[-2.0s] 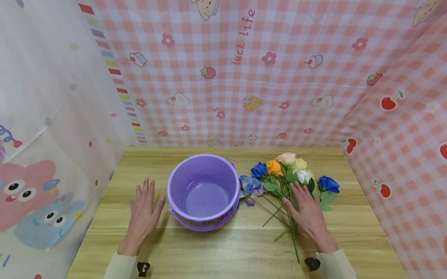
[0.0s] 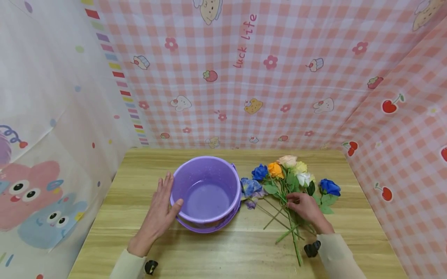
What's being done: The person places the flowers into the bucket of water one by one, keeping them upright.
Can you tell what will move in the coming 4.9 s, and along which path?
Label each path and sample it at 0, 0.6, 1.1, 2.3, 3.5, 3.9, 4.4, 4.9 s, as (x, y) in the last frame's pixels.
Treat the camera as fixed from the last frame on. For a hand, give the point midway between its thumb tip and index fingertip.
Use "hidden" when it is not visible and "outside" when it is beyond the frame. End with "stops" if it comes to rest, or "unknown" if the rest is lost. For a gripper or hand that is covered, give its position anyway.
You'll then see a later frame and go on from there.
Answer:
blue rose: (260, 173) (260, 172) (263, 168) (277, 135) (254, 105) (232, 103) (207, 115) (185, 135)
right hand: (282, 199) (281, 199) (282, 198) (277, 181) (249, 163) (232, 161) (214, 167) (205, 180)

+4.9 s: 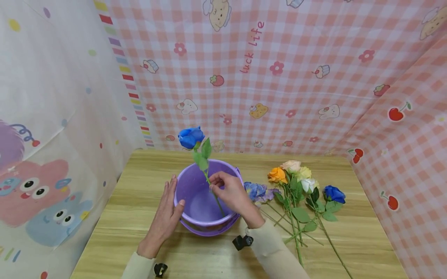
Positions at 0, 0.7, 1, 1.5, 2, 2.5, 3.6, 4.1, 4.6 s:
blue rose: (191, 138) (183, 147) (181, 151) (183, 159) stops
right hand: (209, 182) (207, 184) (207, 186) (207, 187) (215, 174) (237, 169) (275, 189) (301, 193) (295, 200)

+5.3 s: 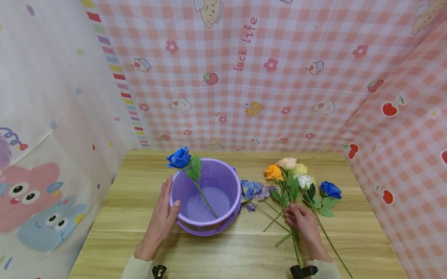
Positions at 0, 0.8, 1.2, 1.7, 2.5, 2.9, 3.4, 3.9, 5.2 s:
pale peach rose: (288, 164) (290, 161) (295, 160) (295, 160) (291, 155) (303, 144) (306, 139) (302, 135) (256, 157)
pale yellow flower: (301, 169) (302, 168) (301, 168) (300, 169) (283, 160) (285, 149) (283, 140) (279, 135) (268, 159)
right hand: (287, 202) (288, 199) (286, 196) (286, 196) (283, 189) (285, 186) (282, 184) (280, 182) (269, 198)

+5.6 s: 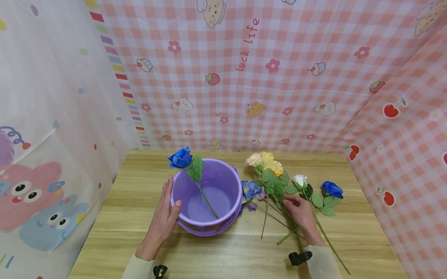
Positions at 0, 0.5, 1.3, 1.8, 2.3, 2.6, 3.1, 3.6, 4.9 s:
pale peach rose: (254, 160) (254, 160) (251, 162) (259, 153) (267, 140) (268, 133) (265, 121) (254, 115) (211, 114)
right hand: (280, 196) (276, 201) (274, 201) (276, 198) (276, 189) (274, 185) (267, 180) (256, 177) (221, 177)

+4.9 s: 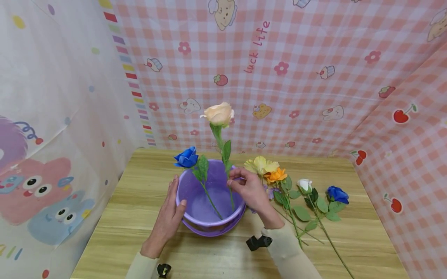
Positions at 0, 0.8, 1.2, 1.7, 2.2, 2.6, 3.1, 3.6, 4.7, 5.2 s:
pale peach rose: (219, 115) (200, 133) (190, 138) (188, 139) (190, 141) (200, 146) (205, 152) stops
right hand: (227, 178) (224, 187) (220, 186) (220, 191) (212, 195) (213, 197) (211, 188) (222, 180) (270, 177) (271, 184)

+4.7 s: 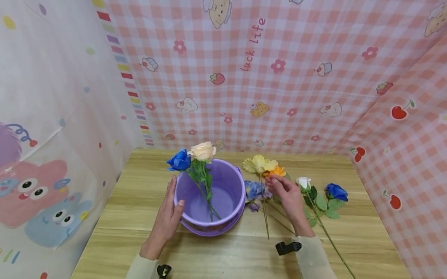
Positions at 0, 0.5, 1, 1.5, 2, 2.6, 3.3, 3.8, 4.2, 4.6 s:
pale yellow flower: (259, 164) (259, 164) (259, 164) (258, 165) (258, 165) (266, 143) (269, 118) (263, 106) (244, 116) (236, 127)
right hand: (268, 175) (270, 183) (267, 187) (263, 190) (259, 190) (261, 179) (259, 162) (248, 153) (232, 162) (224, 172)

